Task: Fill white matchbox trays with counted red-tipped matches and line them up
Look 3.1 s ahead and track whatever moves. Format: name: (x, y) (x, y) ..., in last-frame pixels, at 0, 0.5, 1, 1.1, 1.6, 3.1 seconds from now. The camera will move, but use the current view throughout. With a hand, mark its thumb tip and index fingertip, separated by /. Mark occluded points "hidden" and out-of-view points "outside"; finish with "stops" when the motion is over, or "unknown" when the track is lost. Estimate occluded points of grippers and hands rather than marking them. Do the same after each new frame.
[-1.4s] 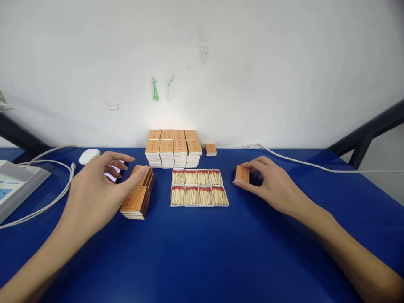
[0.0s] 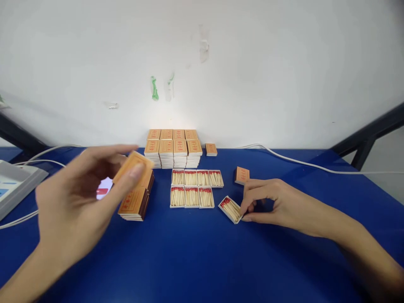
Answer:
orange matchbox sleeve: (134, 171) (193, 251) (184, 246) (185, 241) (190, 242) (216, 269)
white tray of red-tipped matches: (231, 210) (231, 209) (226, 218) (221, 229) (215, 239) hidden
left hand: (142, 167)/(136, 152) (198, 255)/(209, 246) (185, 251)/(199, 242) (190, 245)/(199, 239) (199, 246)/(207, 232) (207, 277)/(202, 207)
right hand: (239, 218)/(243, 219) (225, 219)/(232, 202) (228, 228)/(227, 215) (225, 238)/(221, 225) (216, 253)/(212, 232) outside/(212, 251)

